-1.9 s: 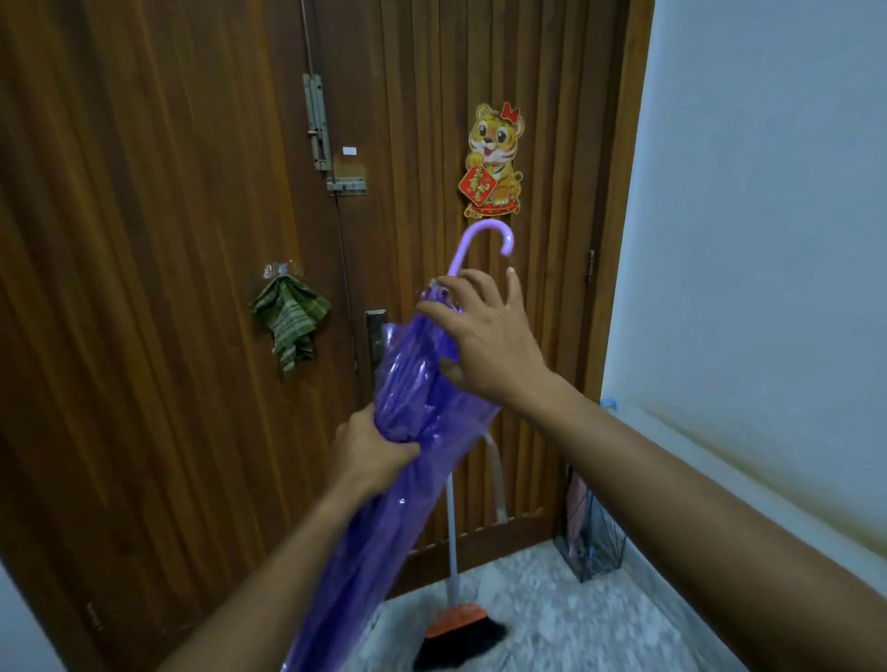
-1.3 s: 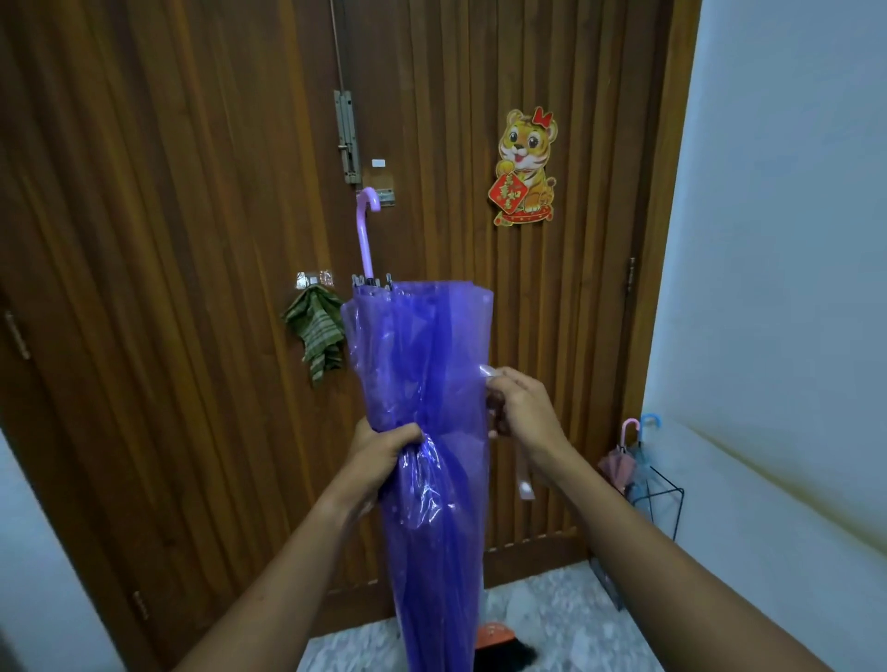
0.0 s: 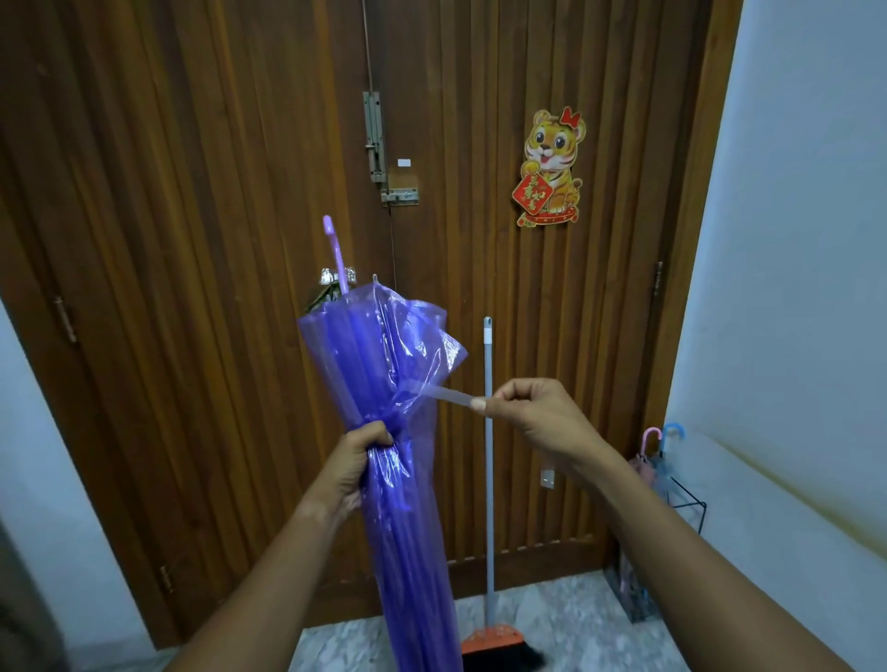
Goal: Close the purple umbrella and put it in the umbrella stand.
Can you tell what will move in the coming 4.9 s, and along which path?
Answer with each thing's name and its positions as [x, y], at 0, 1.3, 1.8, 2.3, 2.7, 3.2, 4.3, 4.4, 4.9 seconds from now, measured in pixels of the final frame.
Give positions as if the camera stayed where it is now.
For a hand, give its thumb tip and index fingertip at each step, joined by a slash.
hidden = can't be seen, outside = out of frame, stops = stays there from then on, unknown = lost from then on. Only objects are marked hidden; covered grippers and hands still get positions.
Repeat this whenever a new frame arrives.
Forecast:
purple umbrella: [399, 485] [421, 484] [423, 483] [455, 474] [454, 507] [424, 507] [399, 525] [400, 524] [416, 507]
left hand: [397, 446]/[409, 436] [411, 458]/[440, 437] [424, 456]/[464, 426] [440, 442]/[446, 444] [472, 471]/[455, 436] [427, 487]/[434, 461] [405, 502]/[406, 477] [405, 511]/[414, 479] [408, 487]/[434, 481]
right hand: [474, 401]/[486, 411] [465, 407]/[471, 412] [456, 408]/[470, 409] [452, 398]/[473, 404] [412, 407]/[442, 415] [435, 413]/[457, 413] [428, 434]/[432, 441] [427, 434]/[430, 435] [424, 443]/[424, 425]

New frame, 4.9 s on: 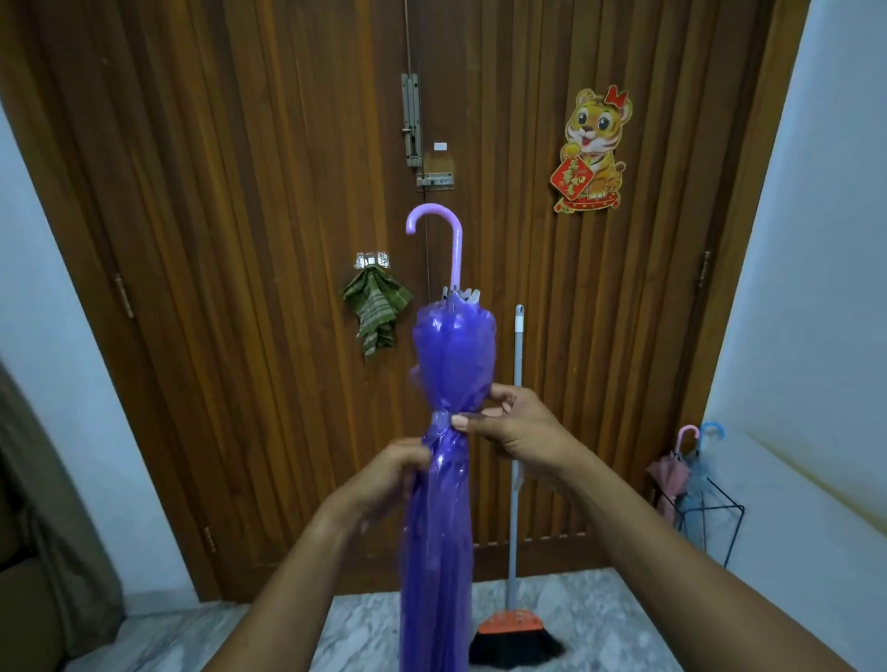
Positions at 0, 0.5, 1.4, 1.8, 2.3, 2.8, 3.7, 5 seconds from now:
purple umbrella: [442, 485] [430, 500] [447, 465] [428, 510] [427, 504] [418, 467] [423, 486] [410, 470]
left hand: [434, 465]/[460, 462] [445, 453]/[431, 411] [466, 476]/[448, 422] [454, 485]/[443, 442] [423, 495]/[452, 458] [426, 473]/[426, 452] [387, 407]/[400, 401] [421, 399]/[439, 398]
right hand: [451, 424]/[452, 407] [426, 423]/[443, 421] [446, 429]/[456, 408] [443, 443]/[450, 440] [442, 437]/[441, 439] [436, 448]/[434, 458] [421, 431]/[412, 426] [430, 440]/[437, 430]

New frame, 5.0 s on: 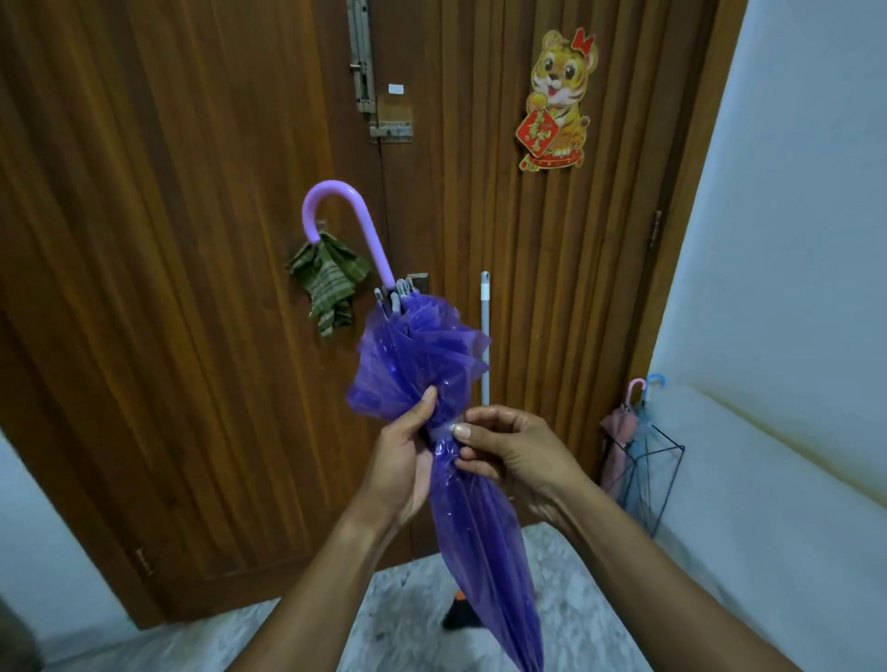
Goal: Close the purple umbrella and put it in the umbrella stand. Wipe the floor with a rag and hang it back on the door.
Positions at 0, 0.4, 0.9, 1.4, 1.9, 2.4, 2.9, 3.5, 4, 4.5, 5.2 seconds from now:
purple umbrella: [455, 482] [519, 478] [633, 418] [678, 373] [654, 415] [637, 485] [624, 507] [626, 492] stops
left hand: [443, 391]/[465, 387] [533, 374]/[561, 381] [703, 317]/[714, 315] [706, 304]/[704, 291] [671, 332]/[670, 324] [646, 407]/[644, 402] [635, 424]/[630, 422] [594, 396]/[587, 396] [451, 388]/[467, 387] [365, 293]/[368, 287] [309, 253]/[313, 248]
right hand: [454, 437]/[459, 423] [527, 417]/[530, 407] [685, 346]/[689, 329] [703, 318]/[708, 304] [671, 344]/[681, 344] [651, 414]/[656, 414] [644, 431]/[643, 433] [613, 391]/[607, 390] [490, 384]/[488, 365] [400, 299]/[396, 295] [349, 251]/[347, 245]

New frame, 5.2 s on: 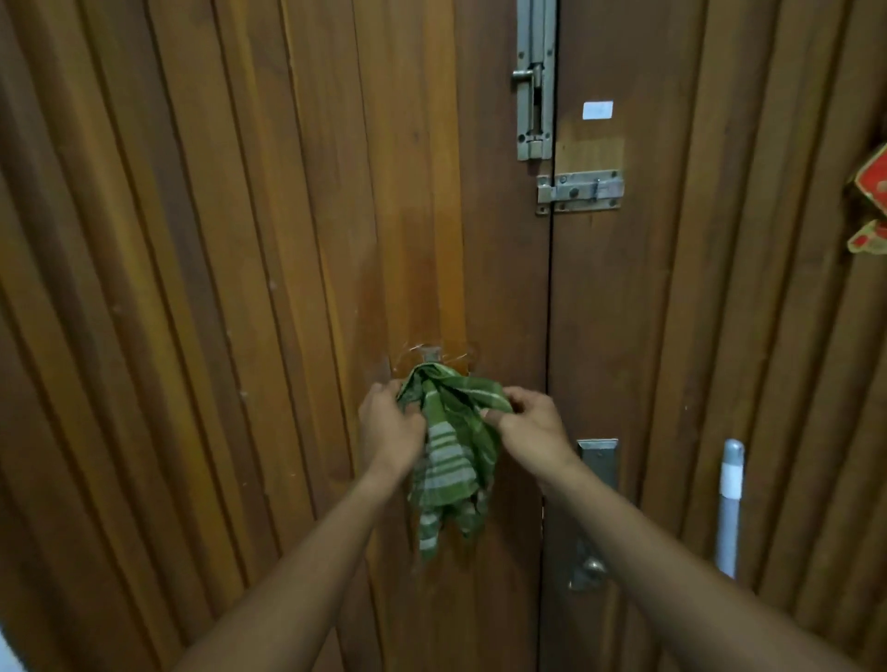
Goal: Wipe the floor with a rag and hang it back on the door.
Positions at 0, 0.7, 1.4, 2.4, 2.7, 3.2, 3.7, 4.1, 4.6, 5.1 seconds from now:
green striped rag: [450, 446] outside hidden outside outside outside outside hidden hidden hidden
left hand: [409, 403]/[418, 392] [693, 608]/[698, 621] outside outside outside outside outside unknown
right hand: [482, 410]/[479, 399] outside unknown

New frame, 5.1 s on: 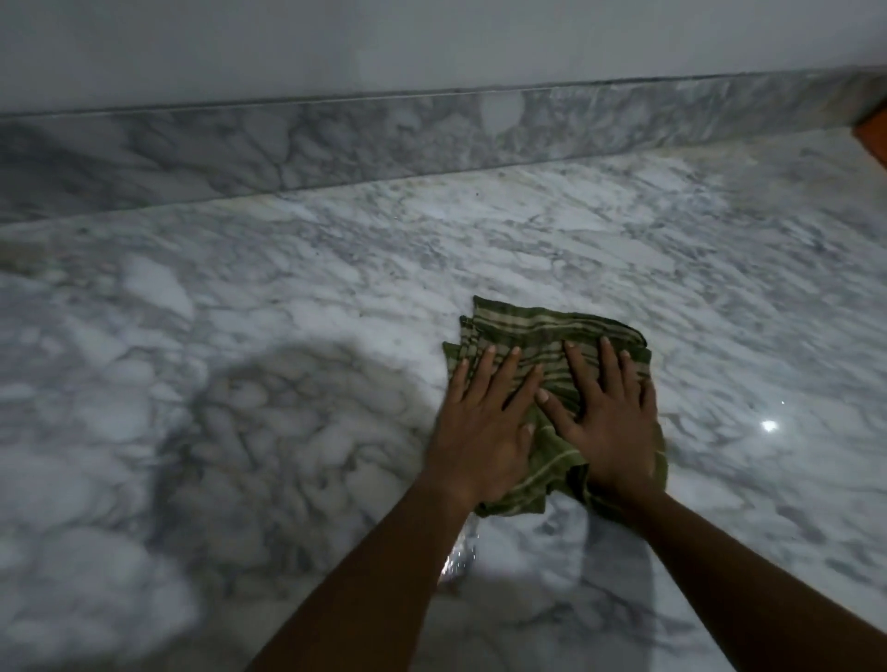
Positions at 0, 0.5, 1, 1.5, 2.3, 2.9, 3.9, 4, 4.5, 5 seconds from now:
green striped rag: [552, 405] [271, 508] outside outside outside outside [681, 444] [710, 432] [706, 595] outside
left hand: [528, 422]/[533, 370] [236, 548]/[243, 458] outside outside outside outside [670, 471]/[654, 410] [698, 448]/[683, 392] [687, 634]/[670, 546] outside
right hand: [545, 391]/[573, 343] [252, 515]/[277, 434] outside outside outside outside [686, 442]/[686, 391] [721, 431]/[726, 383] [711, 603]/[722, 531] outside/[317, 649]

